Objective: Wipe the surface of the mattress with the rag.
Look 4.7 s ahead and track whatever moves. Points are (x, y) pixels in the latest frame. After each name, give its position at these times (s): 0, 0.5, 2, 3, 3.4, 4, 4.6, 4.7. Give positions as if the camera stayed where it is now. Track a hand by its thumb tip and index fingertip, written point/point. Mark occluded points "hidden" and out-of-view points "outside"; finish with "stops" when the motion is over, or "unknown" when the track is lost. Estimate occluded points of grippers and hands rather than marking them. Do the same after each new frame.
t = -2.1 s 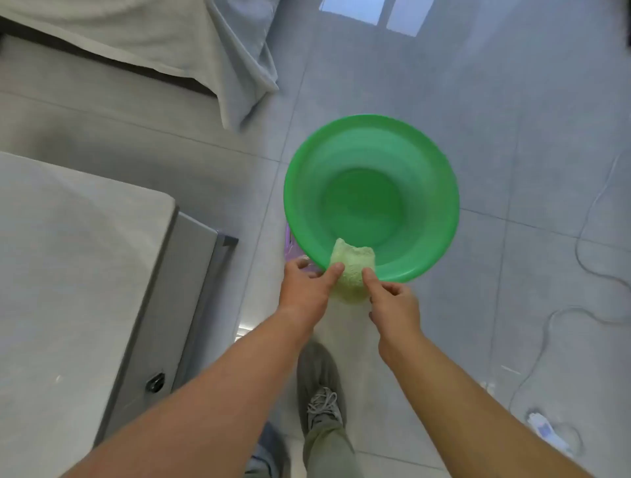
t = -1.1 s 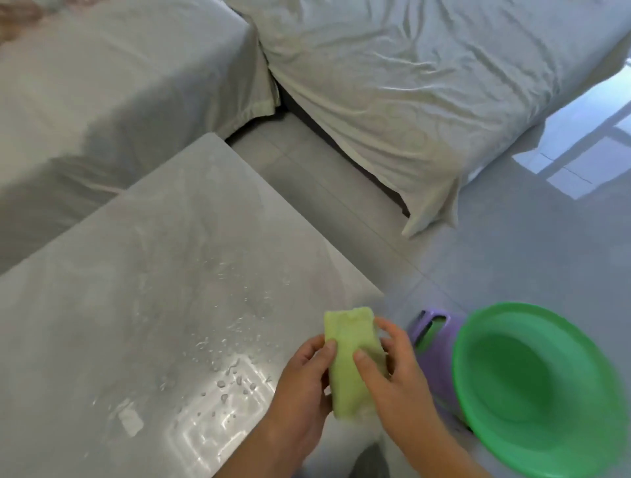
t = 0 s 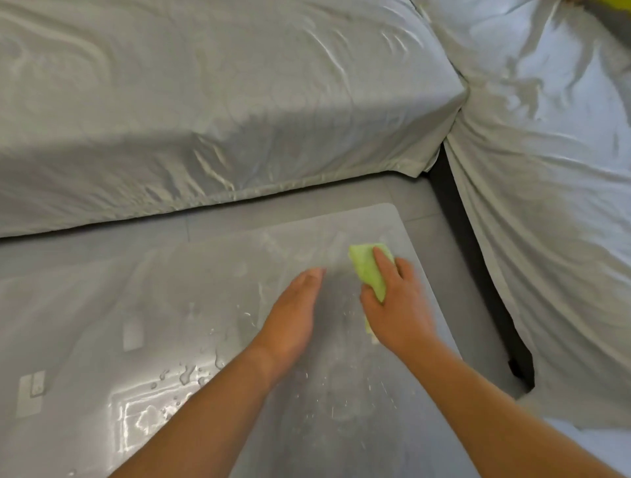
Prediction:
light green rag: (373, 273) (388, 226) (318, 249) (364, 286) (335, 258) (301, 270) (350, 310) (347, 330)
left hand: (318, 266)/(333, 270) (261, 299)/(244, 269) (274, 308)/(243, 264) (283, 319)/(244, 267) (276, 312)/(243, 266) (249, 330)/(245, 300) (295, 386)/(256, 319) (295, 389)/(256, 319)
right hand: (366, 284)/(379, 246) (370, 246)/(371, 222) (346, 271)/(315, 245) (374, 320)/(359, 280) (346, 293)/(326, 255) (329, 293)/(296, 269) (365, 346)/(341, 306) (371, 363)/(340, 329)

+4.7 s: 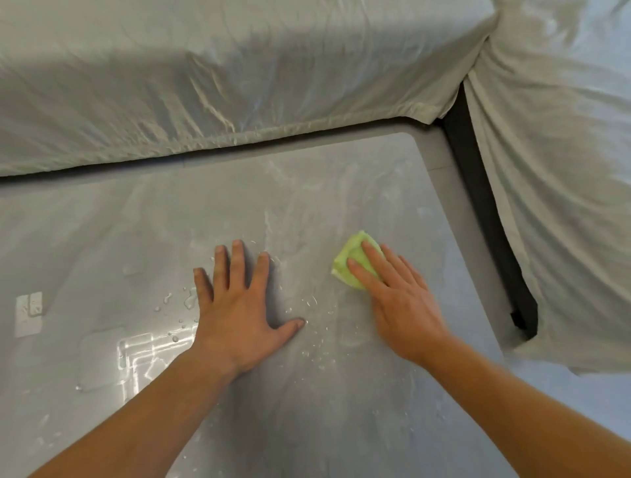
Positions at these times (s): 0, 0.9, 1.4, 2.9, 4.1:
light green rag: (358, 261) (350, 260) (305, 239) (371, 323) (434, 280)
left hand: (305, 315)/(262, 247) (302, 318)/(262, 248) (299, 356)/(250, 288) (300, 359)/(272, 280) (284, 384)/(255, 324)
right hand: (383, 295)/(352, 259) (374, 292)/(344, 258) (327, 273)/(298, 236) (406, 357)/(365, 324) (432, 315)/(430, 269)

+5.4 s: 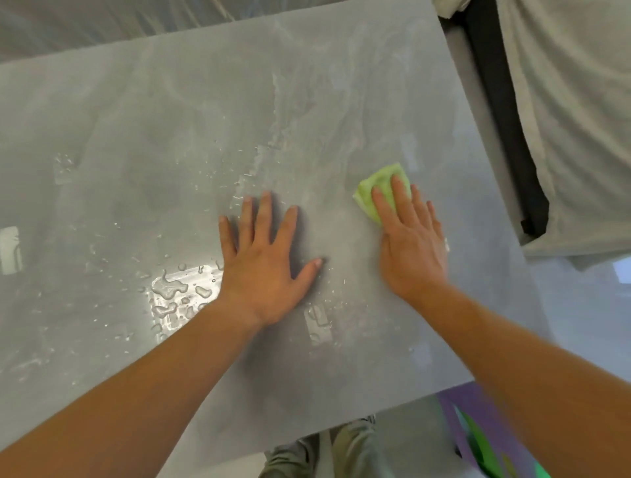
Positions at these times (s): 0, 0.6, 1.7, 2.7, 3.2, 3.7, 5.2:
light green rag: (384, 194) (425, 230) (323, 278) (344, 285) (468, 281) (460, 292) (320, 300)
left hand: (320, 255)/(292, 203) (325, 268)/(298, 215) (298, 317)/(277, 274) (277, 314)/(275, 274) (295, 319)/(276, 276) (360, 339)/(340, 291) (265, 325)/(268, 285)
right hand: (395, 236)/(379, 190) (450, 265)/(425, 227) (348, 318)/(317, 278) (368, 322)/(341, 282) (467, 321)/(469, 275) (460, 336)/(457, 290) (346, 334)/(314, 299)

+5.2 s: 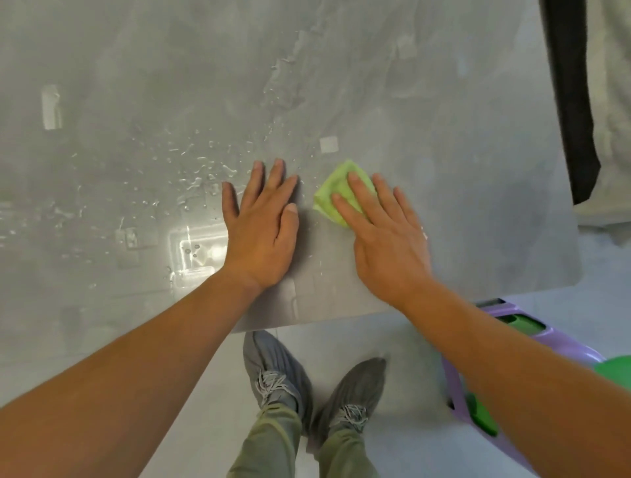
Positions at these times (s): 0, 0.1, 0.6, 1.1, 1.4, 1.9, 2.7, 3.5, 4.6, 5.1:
light green rag: (344, 193) (329, 235) (311, 246) (327, 120) outside outside outside outside (282, 3) outside
left hand: (288, 201)/(293, 173) (286, 201)/(293, 174) (270, 185)/(275, 163) (237, 105)/(235, 73) (237, 22)/outside outside outside outside (225, 4)/outside (215, 33)/outside
right hand: (366, 232)/(338, 191) (356, 269)/(321, 235) (315, 288)/(304, 246) (322, 157)/(323, 120) (371, 28)/outside outside outside outside (296, 48)/outside (294, 40)/outside

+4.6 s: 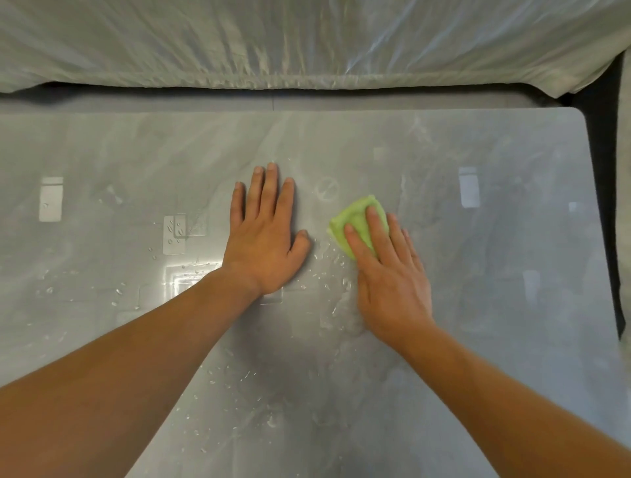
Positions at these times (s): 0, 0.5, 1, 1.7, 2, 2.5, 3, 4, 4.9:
light green rag: (359, 227) (354, 219) (345, 181) (404, 237) (375, 260) (355, 234) (305, 263) (359, 310) (316, 295)
left hand: (303, 228)/(287, 176) (292, 263)/(284, 215) (289, 266)/(282, 215) (289, 283)/(278, 233) (284, 296)/(274, 242) (278, 307)/(268, 254) (276, 318)/(259, 267) (276, 328)/(259, 277) (255, 382)/(253, 328)
right hand: (367, 267)/(351, 224) (366, 258)/(349, 213) (348, 225)/(338, 173) (398, 274)/(401, 226) (380, 302)/(371, 257) (348, 273)/(350, 223) (323, 304)/(298, 262) (387, 346)/(355, 308) (327, 334)/(309, 289)

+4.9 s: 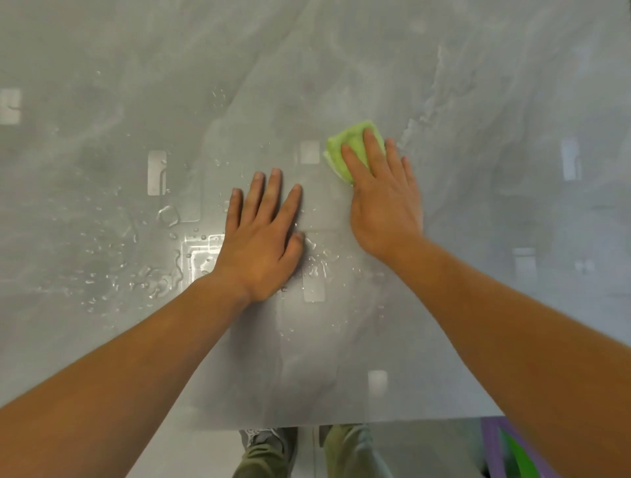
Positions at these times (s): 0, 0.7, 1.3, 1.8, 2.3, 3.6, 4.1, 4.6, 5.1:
light green rag: (355, 152) (369, 235) (340, 204) (322, 258) (338, 309) (291, 353) (345, 344) (304, 348) (370, 274)
left hand: (298, 229)/(295, 182) (295, 252)/(288, 205) (281, 267)/(283, 222) (279, 275)/(279, 227) (275, 309)/(271, 261) (245, 350)/(253, 297) (250, 346)/(254, 298) (251, 339)/(258, 296) (256, 344)/(253, 294)
right hand: (365, 195)/(348, 146) (382, 269)/(366, 231) (335, 239)/(334, 197) (331, 298)/(317, 254) (347, 352)/(333, 307) (318, 385)/(283, 352) (375, 377)/(338, 345) (314, 390)/(292, 345) (368, 310)/(360, 267)

